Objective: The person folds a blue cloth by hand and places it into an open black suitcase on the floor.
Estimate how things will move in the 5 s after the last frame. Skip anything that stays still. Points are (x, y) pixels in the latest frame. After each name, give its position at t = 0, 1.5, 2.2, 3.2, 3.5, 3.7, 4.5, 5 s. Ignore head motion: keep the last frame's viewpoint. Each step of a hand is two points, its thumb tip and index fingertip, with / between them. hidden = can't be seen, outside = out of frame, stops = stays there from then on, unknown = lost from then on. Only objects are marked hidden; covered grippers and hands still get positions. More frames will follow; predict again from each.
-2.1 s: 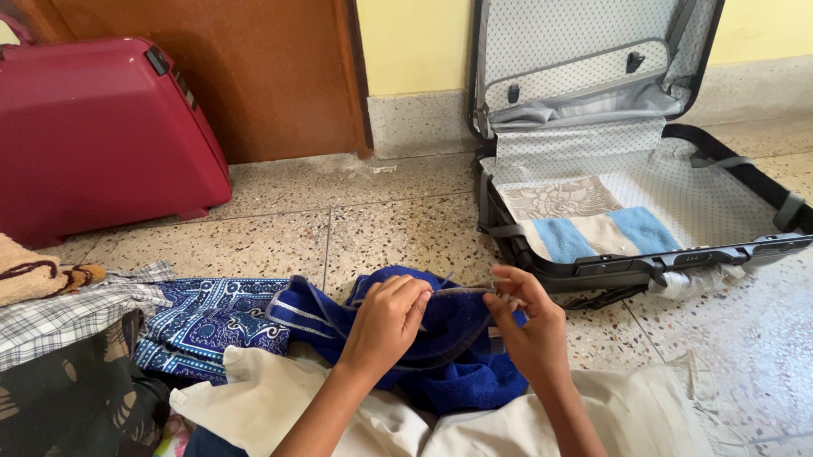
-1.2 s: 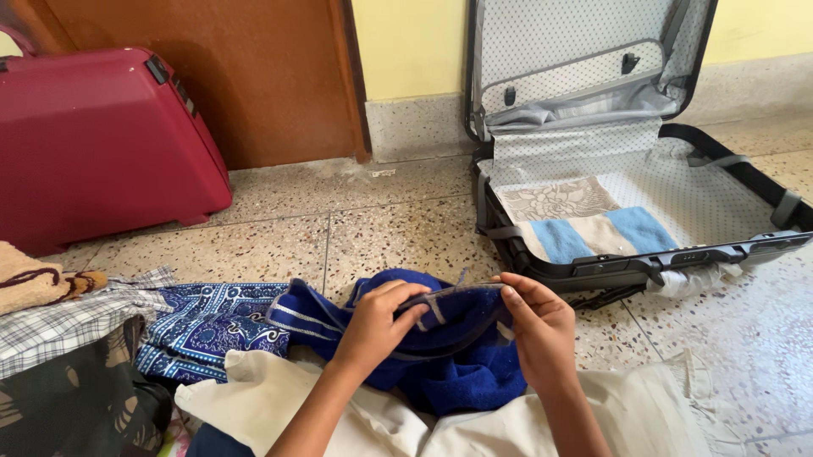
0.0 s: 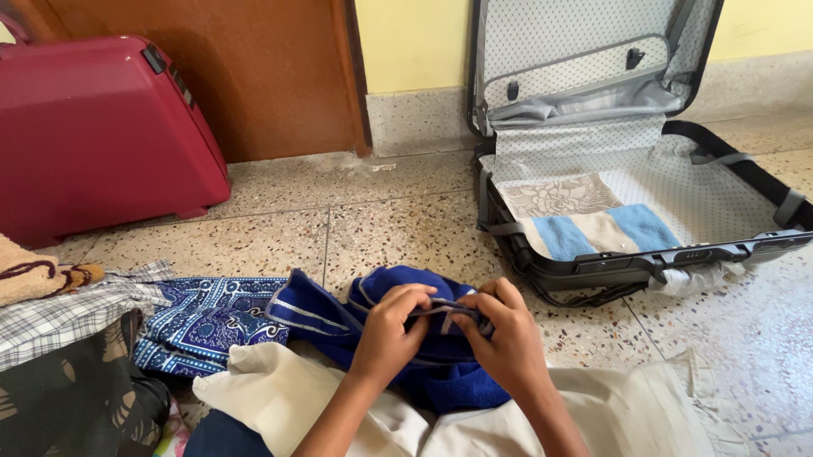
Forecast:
dark blue towel with white stripes: (438, 345) (436, 257) (441, 323) (457, 335) (446, 327) (435, 330) (411, 361) (411, 350)
left hand: (427, 312)/(429, 299) (309, 221)/(301, 217) (297, 312)/(285, 295) (314, 354)/(295, 335) (280, 309)/(274, 296) (265, 305)/(263, 301) (403, 293)/(403, 283) (364, 298)/(363, 288)
right hand: (458, 316)/(465, 303) (567, 88)/(587, 76) (556, 204)/(568, 194) (603, 223)/(619, 216) (592, 227)/(605, 217) (576, 230)/(591, 219) (409, 305)/(410, 267) (423, 293)/(428, 258)

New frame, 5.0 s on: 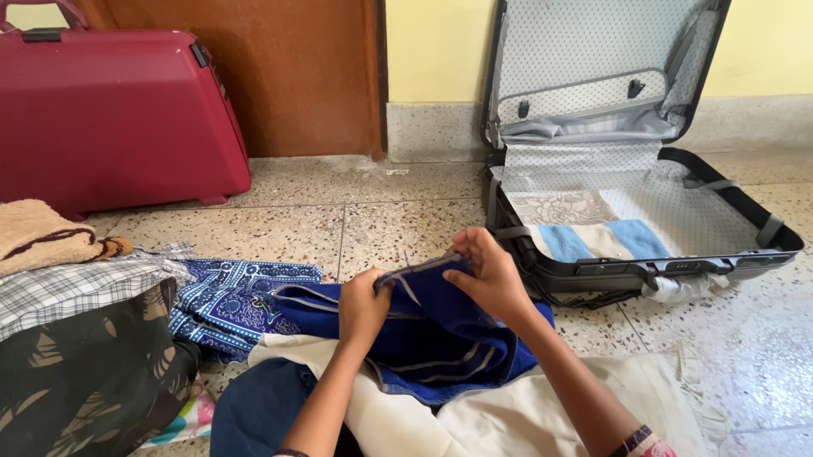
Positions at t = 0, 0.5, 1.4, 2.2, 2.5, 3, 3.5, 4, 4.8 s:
left hand: (391, 280)/(390, 272) (430, 290)/(429, 284) (424, 301)/(425, 292) (414, 292)/(411, 289) (402, 277)/(398, 273) (397, 274)/(392, 271) (389, 278)/(386, 274) (457, 312)/(447, 286) (419, 255)/(416, 244)
right hand: (447, 277)/(453, 246) (441, 288)/(446, 280) (435, 298)/(438, 290) (445, 310)/(450, 299) (469, 311)/(468, 299) (480, 303)/(482, 293) (478, 299)/(484, 288) (456, 302)/(456, 291) (458, 317)/(459, 307)

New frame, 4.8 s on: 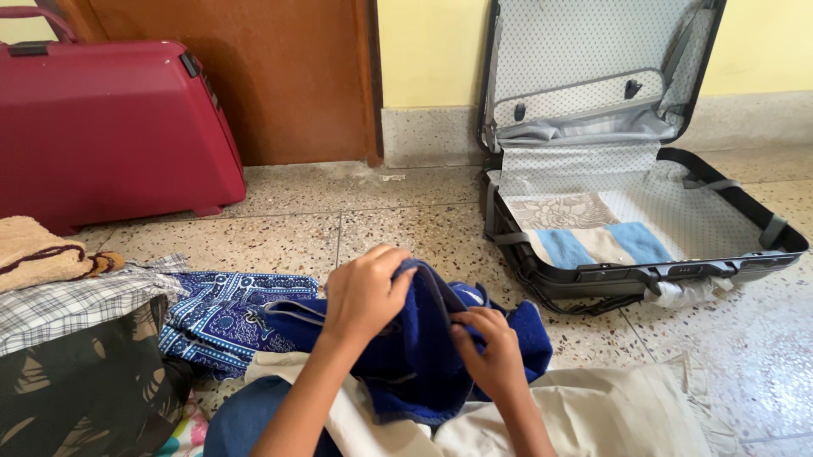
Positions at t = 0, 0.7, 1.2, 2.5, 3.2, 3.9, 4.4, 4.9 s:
dark blue towel with white stripes: (419, 340) (404, 330) (405, 330) (419, 299) (419, 313) stops
left hand: (412, 268)/(409, 256) (357, 238)/(350, 231) (338, 243)/(330, 238) (322, 261)/(313, 256) (331, 303)/(325, 301) (337, 304)/(333, 300) (342, 306)/(338, 302) (343, 307)/(339, 305)
right hand: (456, 330)/(457, 319) (442, 356)/(453, 345) (494, 317)/(490, 315) (511, 248)/(510, 246) (498, 290)/(502, 286) (496, 299)/(500, 298) (486, 318)/(489, 303) (471, 315)/(471, 301)

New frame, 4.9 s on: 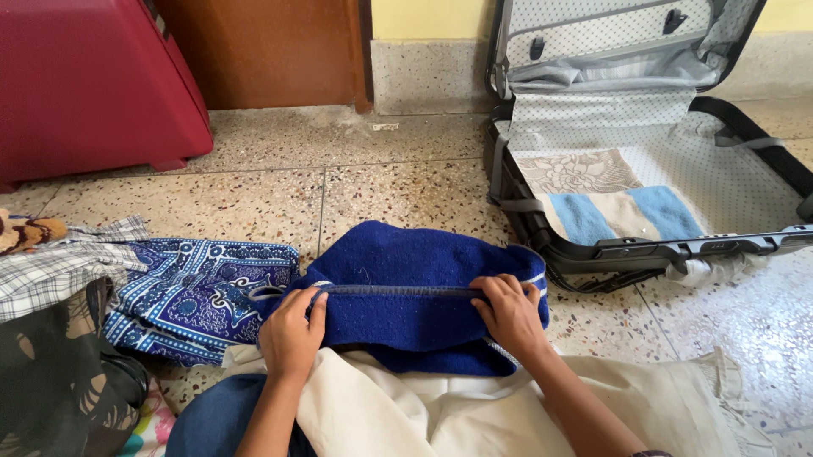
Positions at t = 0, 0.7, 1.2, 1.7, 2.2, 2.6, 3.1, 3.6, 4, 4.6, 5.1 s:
dark blue towel with white stripes: (412, 298) (415, 302) (415, 299) (422, 296) (432, 307) (421, 303) (414, 303) (411, 304) (405, 305) stops
left hand: (324, 296)/(319, 291) (320, 296)/(317, 287) (320, 294)/(318, 288) (392, 301)/(381, 287) (423, 273)/(415, 270) (361, 261)/(344, 276) (346, 283)/(331, 297) (345, 286)/(331, 299) (349, 287)/(335, 302) (346, 295)/(332, 307) (345, 303)/(334, 314)
right hand: (475, 302)/(475, 286) (484, 300)/(492, 293) (493, 291)/(500, 292) (456, 307)/(455, 300) (470, 313)/(489, 289) (484, 303)/(515, 286) (449, 335)/(446, 307) (457, 343)/(451, 303) (445, 329)/(444, 313) (467, 310)/(469, 278) (466, 303)/(469, 274)

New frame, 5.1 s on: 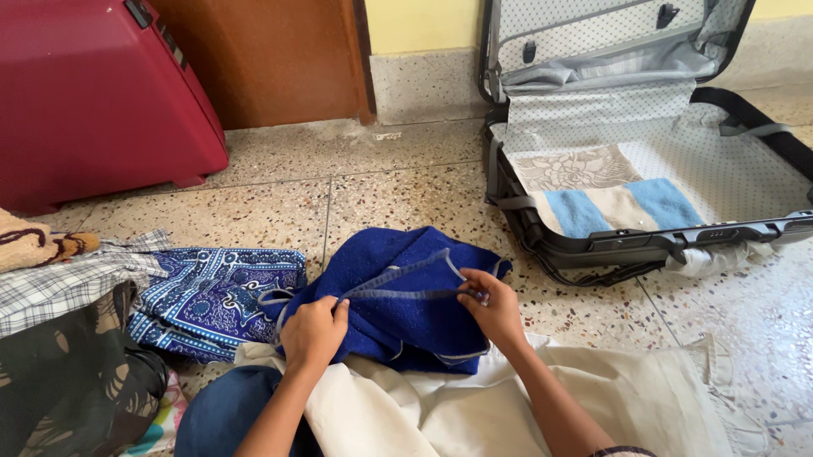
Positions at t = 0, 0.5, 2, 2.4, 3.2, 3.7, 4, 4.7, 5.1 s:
dark blue towel with white stripes: (400, 302) (393, 300) (400, 246) (397, 308) (345, 285) (337, 287) (356, 296) (364, 303) (364, 301)
left hand: (345, 301)/(336, 312) (342, 311)/(334, 321) (292, 181)/(274, 171) (392, 240)/(372, 232) (238, 195)/(229, 204) (192, 207)/(180, 229) (217, 224)/(203, 242) (212, 239)/(199, 258) (199, 251)/(188, 274)
right hand: (461, 299)/(463, 272) (448, 267)/(449, 260) (471, 86)/(466, 71) (373, 226)/(377, 208) (483, 329)/(482, 300) (494, 285)/(494, 282) (492, 288)/(513, 264) (518, 290)/(511, 277) (560, 275)/(561, 285)

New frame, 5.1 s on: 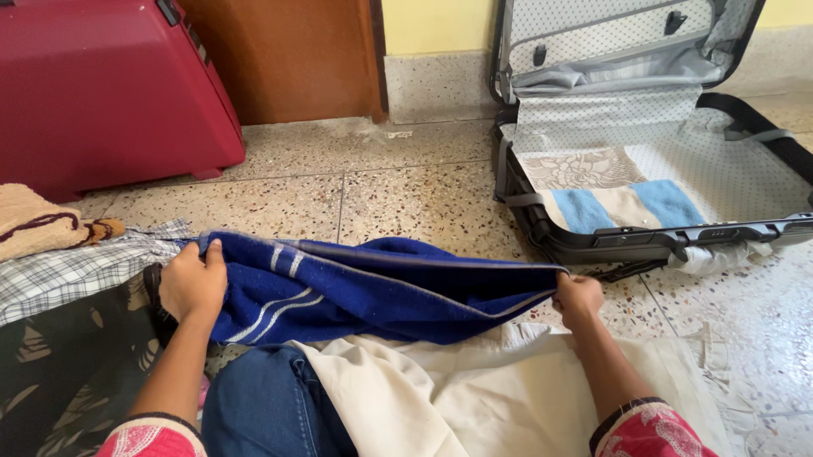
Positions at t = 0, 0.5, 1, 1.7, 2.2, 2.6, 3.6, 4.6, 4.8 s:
dark blue towel with white stripes: (371, 292) (371, 290) (373, 296) (384, 286) (396, 295) (410, 294) (477, 238) (472, 248) (436, 249)
left hand: (217, 241)/(206, 262) (232, 239)/(221, 255) (240, 242)/(230, 256) (246, 228)/(237, 236) (384, 236)/(380, 231) (383, 256)/(378, 224) (342, 211)/(303, 198) (296, 225)/(302, 215) (270, 198)/(266, 186)
right hand: (559, 272)/(560, 282) (522, 296)/(525, 298) (529, 291)/(535, 291) (569, 288)/(570, 280) (403, 262)/(409, 227) (438, 222)/(436, 215) (758, 53)/(760, 71) (664, 109)/(661, 111) (565, 206)/(579, 129)

